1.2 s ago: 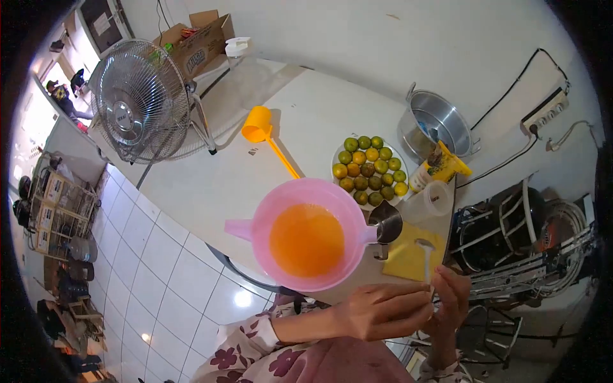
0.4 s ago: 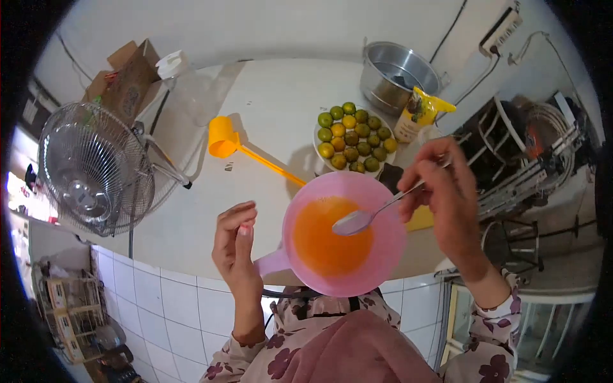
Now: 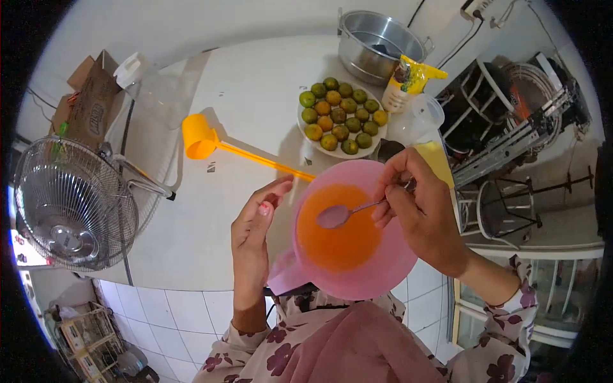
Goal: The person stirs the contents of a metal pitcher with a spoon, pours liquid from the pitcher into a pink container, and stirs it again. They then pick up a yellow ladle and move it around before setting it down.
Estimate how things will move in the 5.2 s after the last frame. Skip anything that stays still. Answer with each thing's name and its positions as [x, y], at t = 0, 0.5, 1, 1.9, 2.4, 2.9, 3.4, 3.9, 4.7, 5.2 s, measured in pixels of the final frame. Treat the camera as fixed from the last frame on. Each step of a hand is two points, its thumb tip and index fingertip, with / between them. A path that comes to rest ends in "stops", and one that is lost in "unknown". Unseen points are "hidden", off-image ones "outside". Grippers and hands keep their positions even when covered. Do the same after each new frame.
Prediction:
metal spoon: [362, 208] [354, 201] [349, 198] [367, 204] [375, 203] [401, 190] [478, 148] [405, 159] [409, 164] [409, 164]
pink plastic jug: [351, 230] [351, 230] [351, 230] [351, 230] [351, 230] [351, 230] [351, 230] [351, 230] [355, 231] [327, 247]
left hand: [266, 198]/[287, 183] [281, 193]/[303, 184] [276, 191]/[297, 182] [283, 199]/[302, 192] [284, 199]/[302, 190] [279, 198]/[297, 186] [206, 229]/[216, 213] [236, 246]/[243, 230] [265, 294]/[284, 276] [234, 294]/[259, 292]
right hand: [390, 183]/[388, 181] [387, 182]/[381, 181] [381, 178]/[376, 178] [416, 187]/[412, 186] [435, 196]/[436, 194] [478, 191]/[474, 187] [501, 194]/[505, 184] [418, 155]/[417, 151] [442, 134]/[445, 126] [292, 170]/[291, 167]

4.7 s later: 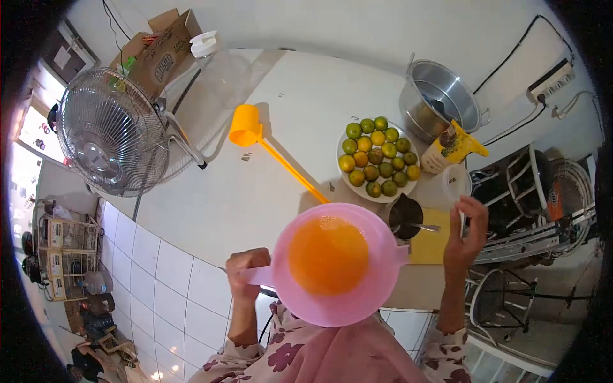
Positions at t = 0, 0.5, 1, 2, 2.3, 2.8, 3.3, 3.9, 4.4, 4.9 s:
metal spoon: [418, 226] [418, 226] [418, 226] [418, 226] [418, 226] [418, 226] [418, 226] [418, 226] [418, 226] [413, 279]
pink plastic jug: [333, 263] [307, 265] [260, 249] [247, 157] [252, 161] [260, 170] [261, 182] stops
yellow long-handled ladle: [266, 147] [266, 147] [263, 136] [442, 158] [428, 160] [424, 181] [430, 200] [318, 235] [316, 275] [311, 299]
small metal pitcher: [403, 218] [403, 218] [403, 218] [403, 218] [403, 218] [403, 218] [403, 218] [403, 218] [404, 228] [392, 284]
left hand: [235, 278]/[261, 273] [212, 266]/[235, 276] [178, 250]/[198, 261] [181, 196]/[202, 207] [188, 210]/[215, 213] [225, 237]/[247, 239] [281, 326]/[285, 285] [363, 298]/[366, 299] [361, 316]/[359, 317] [350, 334]/[348, 335]
right hand: [453, 210]/[459, 204] [311, 190]/[312, 186] [304, 181]/[313, 177] [414, 260]/[414, 260] [405, 262]/[403, 263] [395, 277]/[392, 276] [386, 302]/[380, 293] [417, 260]/[424, 247] [412, 253]/[405, 258] [412, 302]/[416, 309]

